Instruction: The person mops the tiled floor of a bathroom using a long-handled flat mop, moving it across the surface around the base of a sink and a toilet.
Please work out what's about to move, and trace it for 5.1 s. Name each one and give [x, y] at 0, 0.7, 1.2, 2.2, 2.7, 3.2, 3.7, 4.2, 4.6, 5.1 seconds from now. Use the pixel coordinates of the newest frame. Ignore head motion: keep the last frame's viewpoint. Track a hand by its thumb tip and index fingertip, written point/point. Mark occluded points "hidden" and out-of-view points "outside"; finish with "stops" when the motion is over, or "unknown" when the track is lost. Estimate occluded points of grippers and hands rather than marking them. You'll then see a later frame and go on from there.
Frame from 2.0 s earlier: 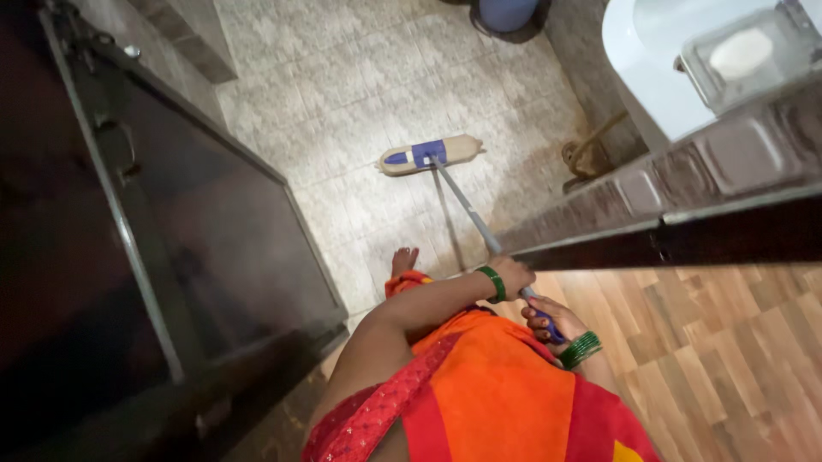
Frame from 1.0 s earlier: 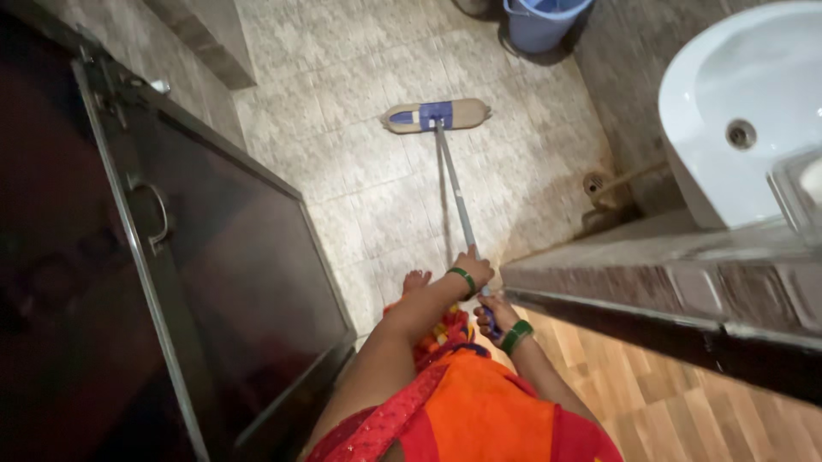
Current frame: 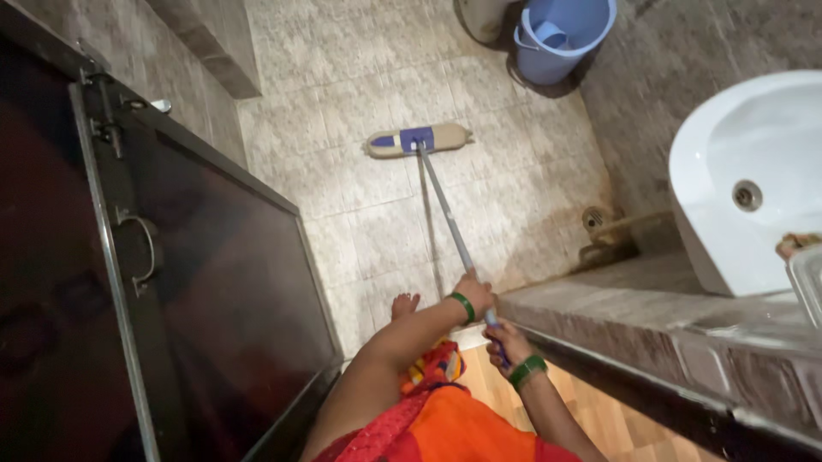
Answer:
long-handled flat mop: [444, 205] [434, 228] [448, 303] [385, 190] [419, 288] [394, 249] [348, 187] [402, 259] [467, 325] [470, 270]
left hand: [482, 307]/[486, 303] [476, 330]/[479, 325] [519, 447]/[515, 433] [424, 279]/[431, 274] [499, 399]/[496, 397] [474, 332]/[473, 330] [400, 260]/[404, 254] [483, 354]/[486, 345] outside/[534, 451] [500, 398]/[513, 387]
right hand: [490, 329]/[491, 323] [478, 354]/[479, 347] outside/[527, 431] [426, 303]/[424, 289] [514, 435]/[513, 397] [488, 358]/[488, 333] [403, 282]/[405, 254] [488, 388]/[486, 356] outside/[535, 458] [511, 420]/[514, 393]

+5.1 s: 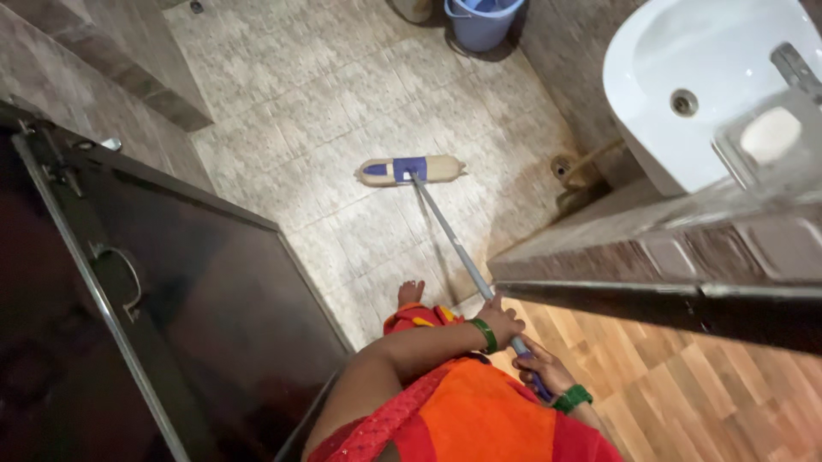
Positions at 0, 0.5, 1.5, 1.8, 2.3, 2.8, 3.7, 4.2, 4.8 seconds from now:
long-handled flat mop: [448, 230] [418, 163] [508, 304] [502, 250] [486, 188] [536, 310] [491, 253] [424, 159] [450, 281]
left hand: [506, 342]/[515, 330] [452, 259]/[460, 251] [548, 440]/[554, 431] [532, 373]/[536, 362] [499, 288]/[508, 282] [573, 448]/[575, 434] [538, 370]/[539, 362] [452, 242]/[458, 237] [517, 392]/[518, 381]
right hand: [519, 360]/[518, 335] [457, 274]/[462, 252] [564, 455]/[564, 429] [540, 384]/[539, 362] [503, 301]/[508, 285] [579, 459]/[582, 431] [545, 395]/[546, 365] [450, 263]/[457, 235] [527, 415]/[524, 386]

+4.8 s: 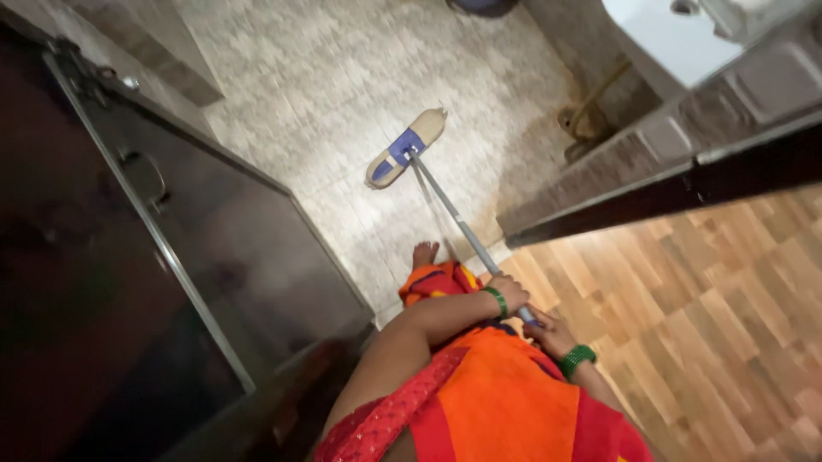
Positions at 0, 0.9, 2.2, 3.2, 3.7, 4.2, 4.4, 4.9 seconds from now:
long-handled flat mop: [450, 207] [446, 209] [494, 275] [422, 213] [480, 287] [448, 258] [417, 229] [402, 213]
left hand: [518, 311]/[519, 302] [507, 302]/[505, 293] [603, 386]/[596, 371] [490, 281]/[491, 272] [616, 382]/[609, 373] [552, 342]/[564, 337] [506, 304]/[504, 298] [466, 269]/[465, 259]
right hand: [527, 328]/[524, 304] [516, 307]/[511, 292] [612, 382]/[601, 359] [499, 298]/[490, 283] [637, 383]/[619, 360] [567, 345]/[557, 325] [519, 315]/[510, 297] [476, 287]/[468, 278]

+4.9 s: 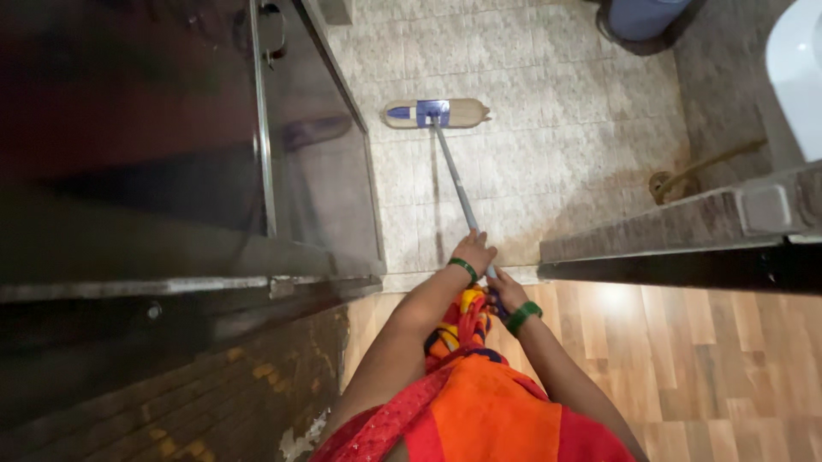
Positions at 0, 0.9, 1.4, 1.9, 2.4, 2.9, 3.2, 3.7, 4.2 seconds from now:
long-handled flat mop: [456, 178] [524, 259] [517, 193] [514, 226] [509, 304] [488, 219] [473, 146] [472, 171] [507, 263]
left hand: [487, 260]/[491, 252] [559, 377]/[570, 365] [532, 294]/[537, 290] [535, 331]/[537, 328] [564, 442]/[565, 426] [525, 329]/[529, 320] [497, 230]/[502, 228] [501, 263]/[505, 260] [555, 383]/[559, 375]
right hand: [489, 278]/[486, 268] [574, 399]/[568, 381] [532, 311]/[529, 297] [537, 356]/[535, 336] [573, 458]/[568, 429] [532, 353]/[533, 331] [495, 246]/[491, 239] [502, 284]/[500, 271] [566, 413]/[564, 392]

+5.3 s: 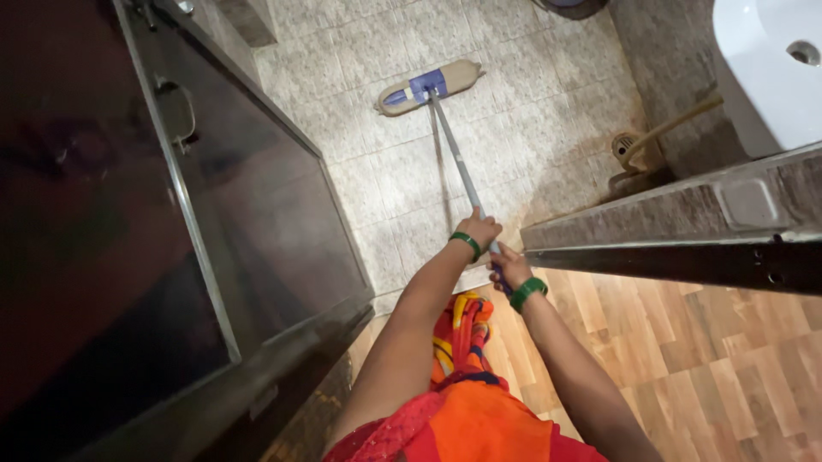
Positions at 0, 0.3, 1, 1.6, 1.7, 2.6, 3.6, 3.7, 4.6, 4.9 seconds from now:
long-handled flat mop: [455, 150] [473, 213] [521, 318] [486, 233] [484, 231] [497, 306] [442, 219] [446, 231] [475, 277] [437, 229]
left hand: [489, 235]/[495, 232] [519, 321]/[523, 313] [581, 452]/[581, 444] [515, 327]/[519, 323] [515, 321]/[516, 320] [588, 443]/[588, 434] [490, 305]/[492, 303] [511, 322]/[513, 319] [564, 403]/[567, 393] [503, 322]/[503, 320]
right hand: [493, 254]/[491, 242] [531, 343]/[528, 324] outside/[587, 446] [512, 357]/[511, 335] [507, 354]/[506, 332] outside/[599, 430] [496, 341]/[489, 318] [517, 360]/[510, 335] [591, 416]/[582, 393] [512, 343]/[508, 326]

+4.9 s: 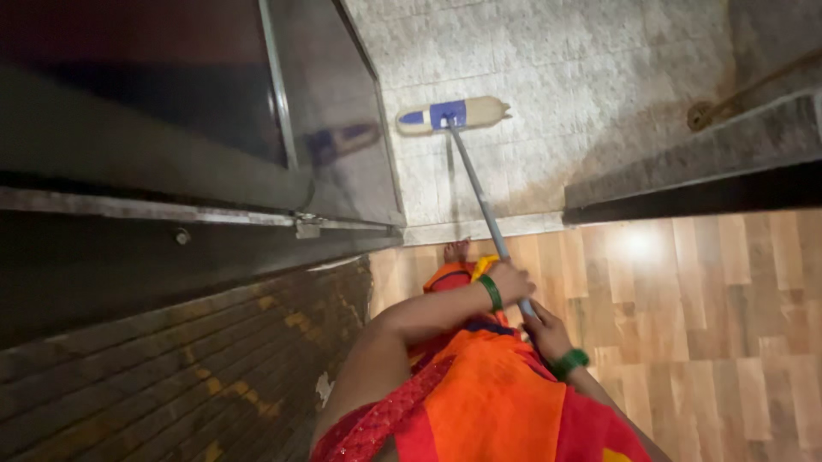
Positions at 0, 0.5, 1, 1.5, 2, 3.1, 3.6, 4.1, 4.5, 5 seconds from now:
long-handled flat mop: [478, 189] [463, 183] [537, 317] [529, 265] [510, 178] [544, 300] [552, 237] [528, 240] [525, 311] [507, 238]
left hand: [523, 293]/[522, 291] [507, 274]/[513, 267] outside/[618, 458] [573, 416]/[582, 395] [533, 281]/[539, 274] [574, 438]/[580, 430] [580, 341]/[585, 329] [545, 338]/[547, 335] [589, 450]/[586, 440] [554, 363]/[554, 354]
right hand: [527, 314]/[526, 298] [515, 289]/[511, 288] outside [583, 422]/[577, 398] [545, 297]/[542, 292] outside/[589, 441] [595, 356]/[588, 349] [554, 363]/[549, 361] outside/[604, 454] [571, 383]/[562, 365]

